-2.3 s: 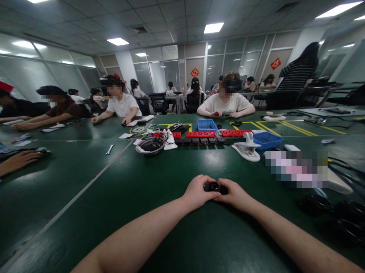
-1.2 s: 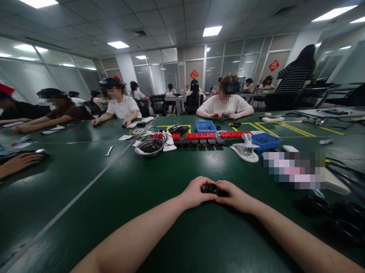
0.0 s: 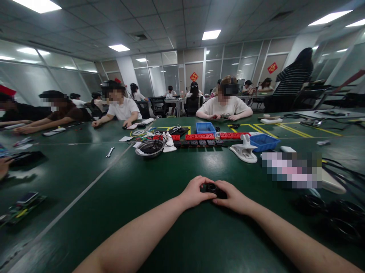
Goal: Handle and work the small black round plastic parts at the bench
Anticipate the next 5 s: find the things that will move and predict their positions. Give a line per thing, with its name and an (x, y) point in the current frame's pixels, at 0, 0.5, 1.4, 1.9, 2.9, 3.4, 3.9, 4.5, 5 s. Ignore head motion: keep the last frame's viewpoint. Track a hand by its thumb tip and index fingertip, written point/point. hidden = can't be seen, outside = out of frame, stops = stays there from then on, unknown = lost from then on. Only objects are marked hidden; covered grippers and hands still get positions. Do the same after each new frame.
right hand: (213, 201)/(210, 190) (214, 198)/(211, 193) (212, 195)/(217, 192) (215, 199)/(211, 193) (214, 200)/(213, 193) (213, 195)/(216, 191) (216, 202)/(212, 194) (217, 202)/(213, 196) (213, 201)/(219, 193)

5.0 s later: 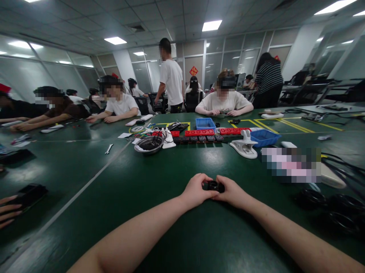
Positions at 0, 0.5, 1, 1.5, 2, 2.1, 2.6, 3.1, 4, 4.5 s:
right hand: (212, 196)/(219, 188) (213, 199)/(208, 181) (216, 197)/(210, 189) (215, 197)/(212, 190) (212, 191)/(218, 188) (211, 191)/(216, 188) (215, 196)/(212, 190) (215, 193)/(213, 191) (212, 191)/(217, 188) (212, 198)/(210, 188)

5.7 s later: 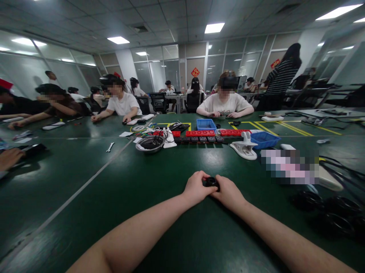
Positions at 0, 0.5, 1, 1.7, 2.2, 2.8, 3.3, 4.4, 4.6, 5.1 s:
right hand: (212, 190)/(216, 188) (214, 195)/(211, 188) (213, 194)/(211, 189) (213, 193)/(213, 188) (210, 198)/(210, 184) (214, 197)/(208, 188) (213, 196)/(213, 190) (214, 196)/(209, 189) (214, 196)/(210, 190) (211, 194)/(217, 189)

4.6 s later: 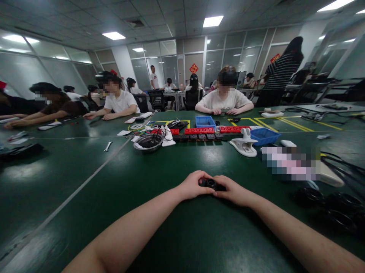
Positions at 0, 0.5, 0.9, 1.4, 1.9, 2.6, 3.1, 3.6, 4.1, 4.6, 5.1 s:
right hand: (214, 194)/(209, 188) (211, 192)/(217, 187) (211, 196)/(208, 183) (213, 194)/(209, 187) (214, 194)/(217, 188) (213, 195)/(208, 185) (214, 194)/(210, 187) (211, 192)/(217, 186) (213, 195)/(210, 187) (213, 194)/(210, 188) (211, 193)/(216, 187)

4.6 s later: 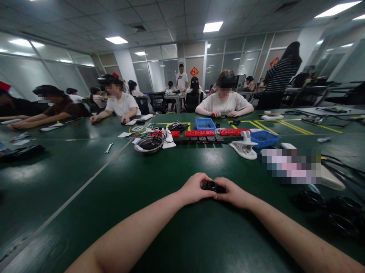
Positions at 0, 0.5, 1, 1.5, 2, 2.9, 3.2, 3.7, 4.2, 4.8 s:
right hand: (213, 196)/(211, 190) (211, 196)/(216, 189) (212, 200)/(209, 186) (213, 196)/(212, 191) (215, 196)/(212, 190) (216, 198)/(211, 190) (216, 198)/(212, 191) (214, 199)/(218, 192) (210, 195)/(214, 188) (216, 198)/(211, 191)

